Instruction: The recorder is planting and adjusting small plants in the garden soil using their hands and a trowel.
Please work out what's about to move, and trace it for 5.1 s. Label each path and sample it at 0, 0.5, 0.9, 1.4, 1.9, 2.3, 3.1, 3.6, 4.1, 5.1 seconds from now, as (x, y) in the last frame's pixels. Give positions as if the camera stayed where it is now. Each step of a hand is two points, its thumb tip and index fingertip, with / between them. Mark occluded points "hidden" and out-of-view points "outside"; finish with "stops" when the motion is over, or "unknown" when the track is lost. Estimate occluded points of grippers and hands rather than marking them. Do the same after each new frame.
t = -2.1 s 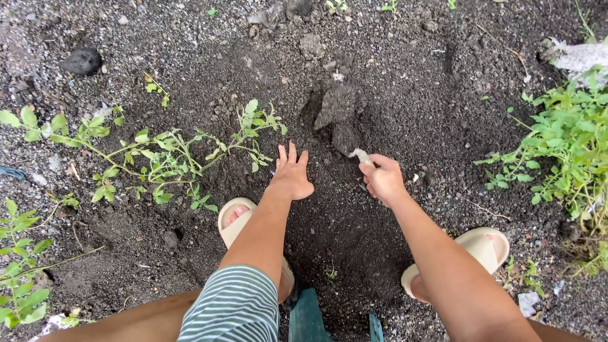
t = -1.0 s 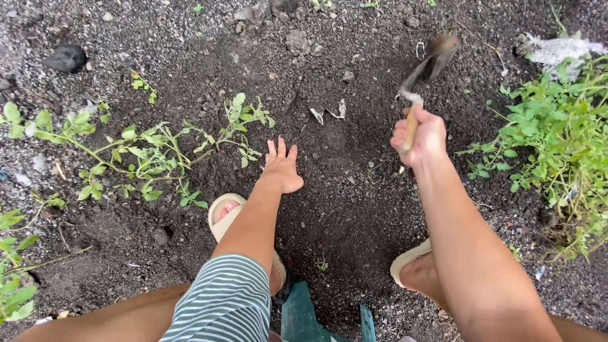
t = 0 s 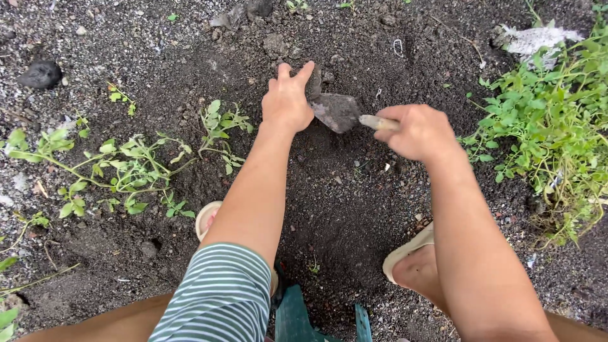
hand trowel with wooden handle: (359, 119) (361, 141) (314, 131) (312, 126) (372, 3) (339, 112) (325, 126) (323, 129) (321, 131) (312, 148)
torn white woven sack scrap: (310, 117) (310, 117) (310, 117) (302, 108) (320, 26) (318, 36) stops
brown dirt-covered shard: (313, 82) (232, 13) hidden hidden hidden hidden hidden hidden hidden hidden
left hand: (302, 112)/(308, 62) (278, 58)/(244, 42) (289, 121)/(281, 126) (292, 99)/(292, 111) outside (264, 99)/(244, 74) (288, 160)/(253, 127) (291, 159)/(262, 123) (294, 179)/(267, 129) (291, 179)/(261, 130)
right hand: (376, 133)/(375, 116) (370, 146)/(378, 147) (318, 144)/(325, 144) (319, 146)/(324, 140) (364, 21)/(366, 19) (351, 107)/(361, 101) (331, 131)/(331, 128) (315, 130)/(323, 125) (321, 141)/(325, 133) (315, 149)/(330, 161)

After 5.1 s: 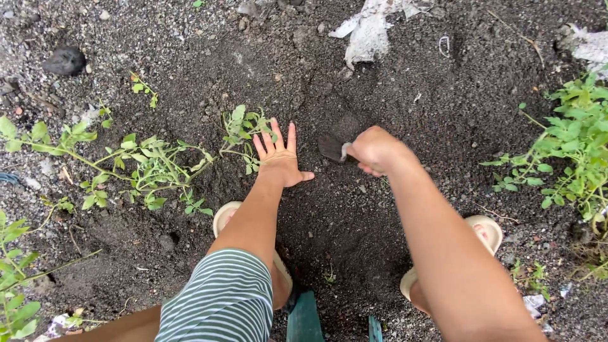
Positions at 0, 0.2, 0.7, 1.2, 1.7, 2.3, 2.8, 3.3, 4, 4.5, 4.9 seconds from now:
hand trowel with wooden handle: (342, 149) (326, 146) (329, 143) (393, 119) (382, 84) (367, 94) (355, 79) (359, 95) (369, 112) (389, 111) (391, 106)
left hand: (314, 178)/(289, 122) (315, 178)/(290, 123) (317, 186)/(297, 132) (317, 178)/(294, 124) (317, 177)/(294, 124) (320, 179)/(298, 125) stops
right hand: (345, 150)/(360, 166) (330, 146)/(335, 163) (325, 146)/(329, 149) (397, 132)/(393, 129) (395, 114)/(397, 107) (369, 126)/(373, 119) (369, 105)/(365, 83) (366, 129)/(363, 106) (379, 129)/(386, 118) (399, 120)/(406, 112) (405, 119)/(409, 111)

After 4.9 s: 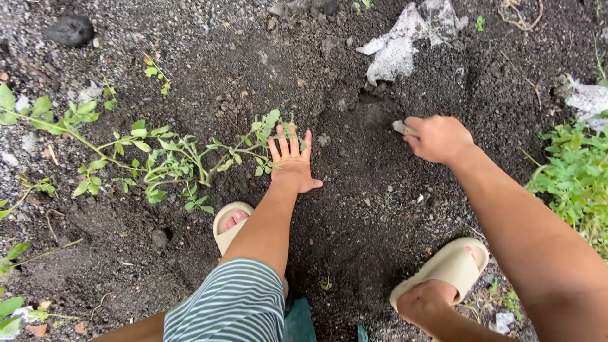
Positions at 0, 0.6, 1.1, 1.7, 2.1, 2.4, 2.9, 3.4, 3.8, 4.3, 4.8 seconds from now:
hand trowel with wooden handle: (396, 125) (379, 118) (379, 144) (370, 90) (357, 122) (349, 134) (349, 133) (361, 136) (378, 145) (350, 111) (376, 186)
left hand: (323, 187)/(307, 133) (321, 184)/(305, 128) (322, 189)/(307, 135) (319, 193)/(305, 135) (315, 190)/(303, 134) (315, 192)/(301, 138) (313, 191)/(291, 134) (315, 188)/(295, 132) (314, 185)/(293, 128) (315, 185)/(295, 129) (308, 181)/(301, 129)
right hand: (408, 140)/(412, 133) (387, 134)/(388, 120) (404, 166)/(391, 149) (367, 116)/(374, 98) (366, 145)/(368, 125) (350, 151)/(353, 143) (347, 146)/(348, 144) (373, 159)/(370, 139) (410, 170)/(392, 147) (354, 140)/(356, 118) (393, 210)/(385, 184)

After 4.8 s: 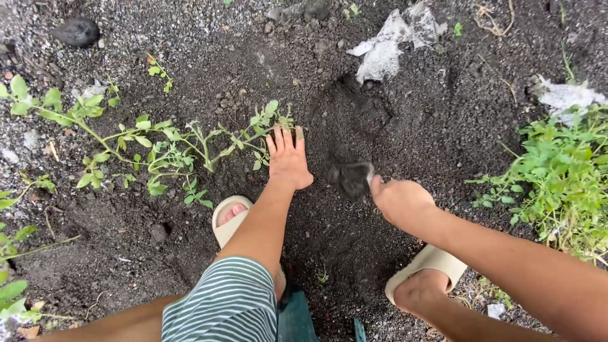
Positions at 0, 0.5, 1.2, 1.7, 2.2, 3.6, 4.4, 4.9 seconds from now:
hand trowel with wooden handle: (367, 175) (372, 110) (377, 167) (353, 138) (345, 147) (334, 138) (324, 135) (331, 133)
left hand: (303, 175)/(294, 125) (335, 189)/(340, 162) (329, 166)/(327, 154) (305, 161)/(300, 130) (311, 162)/(284, 120) (313, 177)/(291, 123) stops
right hand: (384, 197)/(375, 173) (376, 136)/(377, 130) (411, 181)/(394, 175) (360, 137)/(369, 141) (347, 155)/(356, 161) (352, 139)/(346, 148) (333, 139)/(341, 145) (332, 117)/(336, 115)

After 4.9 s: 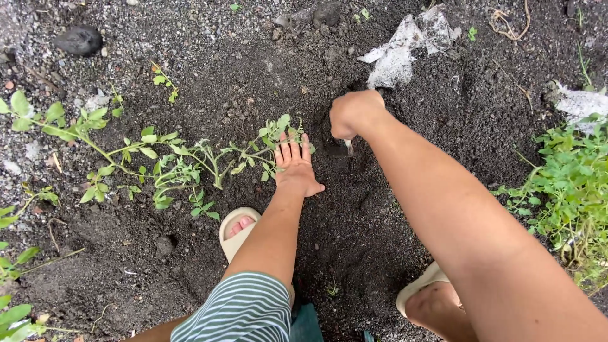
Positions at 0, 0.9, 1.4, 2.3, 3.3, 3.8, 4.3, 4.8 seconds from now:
hand trowel with wooden handle: (346, 144) (348, 161) (343, 159) (353, 163) (356, 153) (358, 149) (353, 147) (350, 135)
left hand: (325, 190)/(301, 132) (318, 191)/(306, 132) (316, 191)/(308, 136) (318, 193)/(308, 136) (317, 193)/(308, 137) (320, 194)/(307, 136) (314, 193)/(305, 138) (330, 143)/(323, 112)
right hand: (347, 128)/(351, 126) (353, 184)/(355, 173) (354, 161)/(361, 157) (355, 177)/(359, 171) (352, 156)/(357, 152) (365, 163)/(365, 147) (364, 161)/(366, 159) (354, 149)/(363, 146)

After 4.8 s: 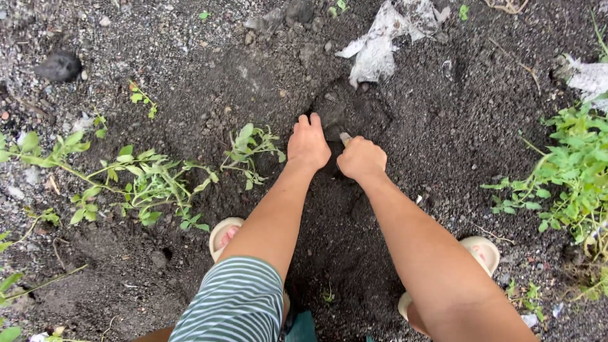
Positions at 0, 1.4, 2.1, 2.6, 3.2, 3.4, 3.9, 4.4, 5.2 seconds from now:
hand trowel with wooden handle: (342, 137) (388, 115) (359, 105) (349, 140) (356, 115) (358, 108) (360, 92) (357, 106) (353, 97)
flat soil-covered stone: (332, 105) (417, 22) stops
left hand: (320, 146)/(312, 115) (303, 145)/(277, 107) (295, 149)/(273, 108) (294, 151)/(277, 109) (297, 153)/(276, 109) (295, 152)/(277, 107) (301, 154)/(279, 109) stops
right hand: (346, 151)/(356, 147) (405, 132)/(409, 124) (366, 129)/(371, 111) (366, 151)/(371, 143) (370, 103)/(375, 101) (373, 125)/(378, 117) (373, 112)/(378, 98) (366, 130)/(368, 112) (362, 121)/(367, 120)

